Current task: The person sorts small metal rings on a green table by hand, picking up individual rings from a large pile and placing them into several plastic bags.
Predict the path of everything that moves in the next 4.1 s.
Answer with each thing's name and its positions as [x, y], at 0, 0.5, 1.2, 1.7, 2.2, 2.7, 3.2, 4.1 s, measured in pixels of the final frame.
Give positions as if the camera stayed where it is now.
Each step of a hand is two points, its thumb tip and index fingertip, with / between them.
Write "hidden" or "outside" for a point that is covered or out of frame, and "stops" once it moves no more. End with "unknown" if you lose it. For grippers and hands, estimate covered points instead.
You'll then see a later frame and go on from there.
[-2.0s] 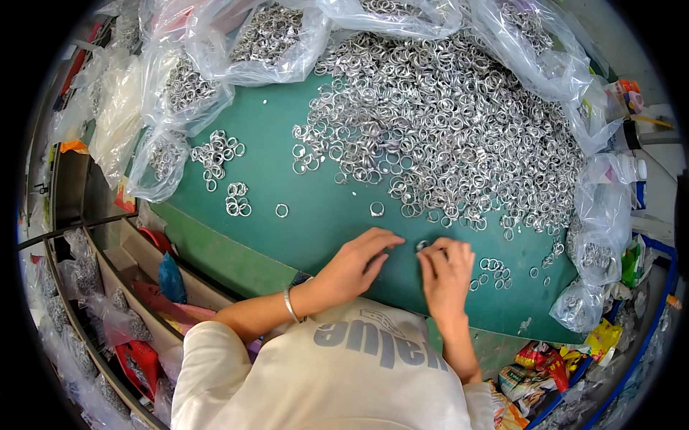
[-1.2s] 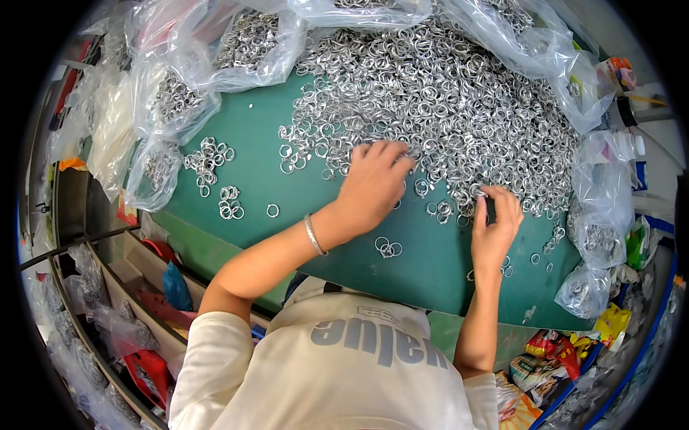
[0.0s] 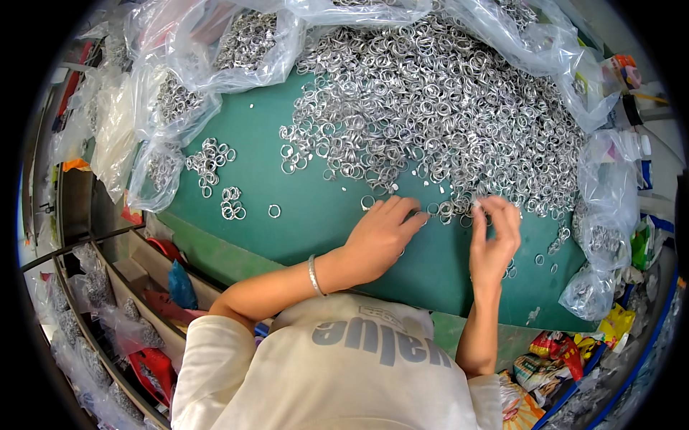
silver ring: hidden [480, 210] [449, 237] [500, 255] [511, 267] stops
left hand: [408, 232]/[423, 217] [395, 255]/[405, 245] [436, 242]/[442, 232] [449, 233]/[473, 212] [441, 200]/[465, 194] [483, 230]/[510, 222] [466, 198]/[485, 196] [492, 219]/[513, 216]
right hand: [471, 210]/[476, 200] [461, 216]/[464, 210] [447, 247]/[453, 239] [502, 258]/[505, 248] [548, 270]/[551, 266] [518, 264]/[522, 259] [543, 260]/[551, 247] [556, 260]/[560, 256]

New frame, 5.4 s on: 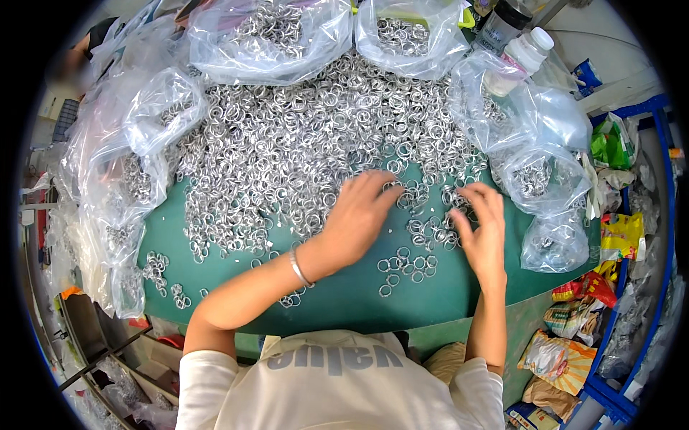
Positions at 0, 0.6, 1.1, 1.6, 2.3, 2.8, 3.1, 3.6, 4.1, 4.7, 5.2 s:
silver ring: hidden hidden hidden [457, 232] [358, 273] [283, 299] [291, 295] [295, 301] stops
left hand: [381, 211]/[399, 188] [387, 206]/[412, 190] [375, 193]/[394, 176] [400, 240]/[417, 229] [304, 291]/[318, 289] [264, 292]/[293, 280] [274, 304]/[289, 291] [255, 303]/[248, 284] [245, 264]/[235, 249] [264, 304]/[255, 292] [224, 240]/[215, 225]
right hand: [455, 212]/[462, 193] [471, 210]/[474, 202] [438, 238]/[438, 224] [461, 230]/[459, 225] [373, 276]/[365, 263] [293, 309]/[277, 293] [292, 305]/[279, 289] [279, 282]/[267, 262] [268, 226]/[256, 212] [268, 216]/[255, 211] [256, 227]/[238, 207]

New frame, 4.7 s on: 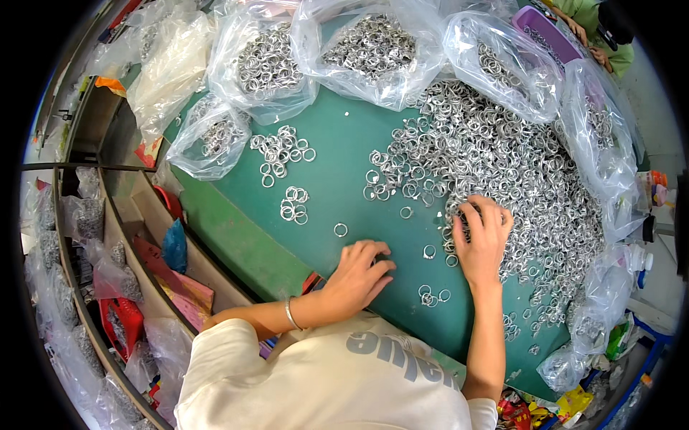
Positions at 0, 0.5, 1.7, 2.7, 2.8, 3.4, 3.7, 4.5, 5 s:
left hand: [383, 278]/[391, 264] [390, 191]/[403, 175] [418, 212]/[432, 186] [426, 238]/[439, 223] [414, 232]/[426, 217] [388, 214]/[395, 199] [364, 226]/[367, 207] [287, 142]/[287, 126] [368, 209]/[375, 189]
right hand: [462, 218]/[462, 207] [440, 214]/[448, 188] [435, 207]/[436, 202] [631, 125]/[639, 116] [618, 117]/[624, 103] [416, 217]/[416, 207] [423, 224]/[422, 217] [382, 202]/[388, 186] [432, 213]/[430, 201]

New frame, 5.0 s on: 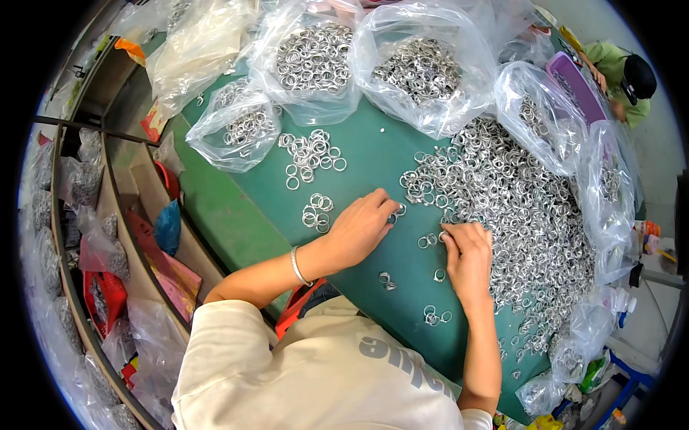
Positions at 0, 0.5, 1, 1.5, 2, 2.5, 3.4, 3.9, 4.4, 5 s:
silver ring: hidden hidden [421, 244] [346, 140] stops
silver ring: hidden hidden hidden hidden hidden [412, 212] [422, 253] [496, 334] hidden hidden
left hand: [385, 226]/[395, 208] [402, 213]/[416, 185] [410, 249]/[417, 241] [343, 177]/[355, 150] [414, 217]/[417, 203] [411, 209]/[415, 210] [421, 250]/[421, 250] [422, 277]/[434, 265] [402, 232]/[412, 214] [406, 228]/[410, 221]
right hand: [446, 239]/[446, 227] [440, 243]/[440, 230] [430, 254]/[429, 238] [413, 212]/[413, 195] [461, 227]/[463, 219] [446, 226]/[449, 216] [424, 266]/[438, 251] [498, 339]/[501, 334] [499, 332]/[503, 323] [436, 232]/[440, 224]

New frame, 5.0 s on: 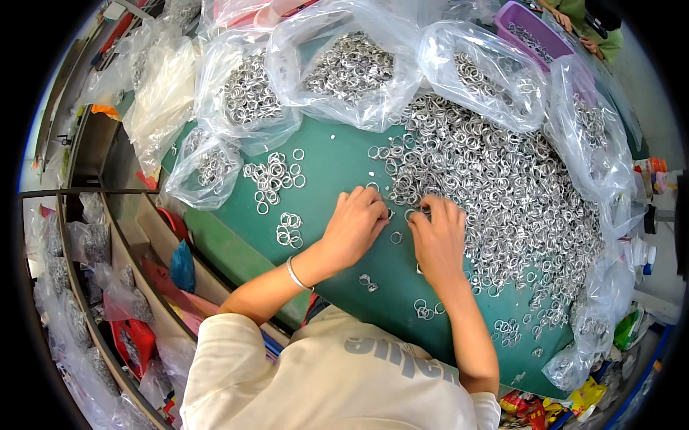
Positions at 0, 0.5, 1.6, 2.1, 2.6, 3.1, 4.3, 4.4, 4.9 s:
silver ring: hidden hidden hidden [433, 222] [426, 225] [435, 226] [520, 320] hidden hidden
left hand: [382, 225]/[384, 219] [399, 204]/[410, 173] [358, 171]/[376, 166] [361, 182]/[374, 166] [387, 194]/[385, 186] [375, 182]/[381, 168] [353, 177]/[359, 158] [376, 198]/[383, 178] [424, 241]/[442, 218]
right hand: [413, 224]/[414, 215] [416, 216]/[422, 181] [399, 199]/[404, 192] [436, 224]/[434, 215] [431, 230]/[431, 220] [435, 229]/[429, 212] [513, 326]/[519, 311] [495, 312]/[500, 296] [440, 249]/[449, 222]

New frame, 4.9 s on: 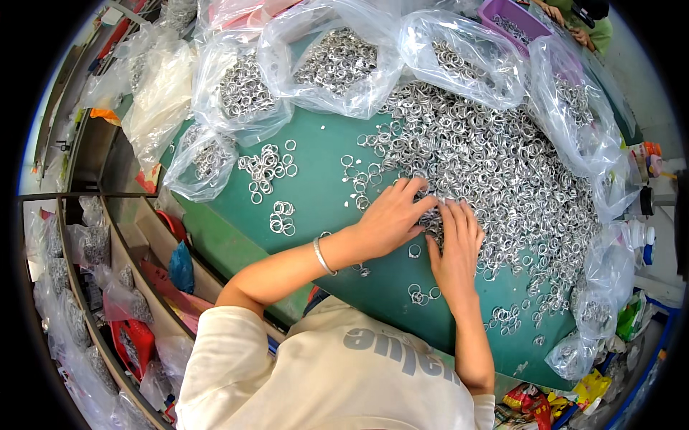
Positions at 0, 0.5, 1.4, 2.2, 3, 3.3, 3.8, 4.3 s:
bunch of silver rings: [433, 220] [433, 220] [448, 200] hidden hidden hidden hidden hidden
silver ring: hidden hidden hidden hidden hidden hidden [376, 197] [350, 175]
left hand: [416, 227]/[433, 203] [410, 225]/[437, 199] [403, 165]/[416, 152] [390, 210]/[401, 189] [357, 155]/[365, 139] [359, 159]/[362, 144] [380, 206]/[387, 187] [344, 183]/[353, 167]
right hand: [433, 235]/[440, 207] [431, 265]/[456, 221] [474, 179]/[453, 173] [420, 230]/[426, 217] [412, 211]/[414, 201] [431, 210]/[432, 202] [421, 218]/[422, 205] [418, 235]/[422, 220]

